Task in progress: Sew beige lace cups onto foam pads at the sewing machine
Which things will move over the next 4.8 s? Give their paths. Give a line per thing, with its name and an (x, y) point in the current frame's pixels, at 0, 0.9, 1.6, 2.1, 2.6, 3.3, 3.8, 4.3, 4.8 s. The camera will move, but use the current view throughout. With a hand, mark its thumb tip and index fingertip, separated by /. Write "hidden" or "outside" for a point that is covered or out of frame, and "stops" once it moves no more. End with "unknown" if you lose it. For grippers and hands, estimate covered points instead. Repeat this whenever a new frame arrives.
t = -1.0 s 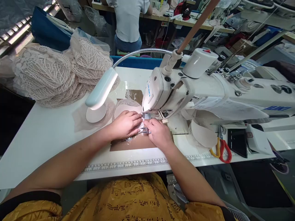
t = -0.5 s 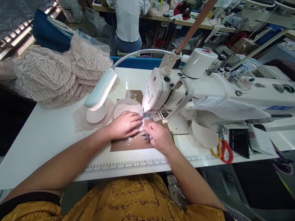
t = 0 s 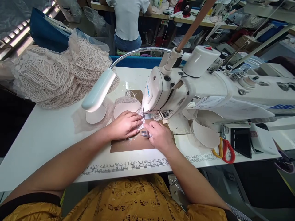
beige lace cup with foam pad: (128, 110) (127, 108) (135, 152) (136, 159) (136, 156) (137, 157) (154, 159) (152, 161) (152, 161)
beige lace cup with foam pad: (95, 115) (95, 115) (95, 115) (95, 115) (95, 115) (95, 115) (110, 143) (108, 149) (115, 155)
small metal thread snips: (147, 134) (151, 128) (152, 135) (151, 137) (150, 136) (155, 131) (157, 146) (135, 131) (140, 126)
left hand: (139, 130)/(144, 123) (129, 117)/(129, 118) (126, 141)/(128, 131) (140, 140)/(137, 143) (140, 138)/(143, 137) (131, 136)/(125, 137) (118, 121)/(118, 121) (121, 128)/(124, 121) (130, 134)/(127, 135)
right hand: (150, 131)/(143, 125) (151, 128)/(145, 120) (146, 138)/(142, 126) (146, 141)/(141, 129) (146, 139)/(143, 135) (148, 133)/(147, 126) (161, 146)/(158, 150) (127, 133)/(132, 136) (134, 128)/(133, 129)

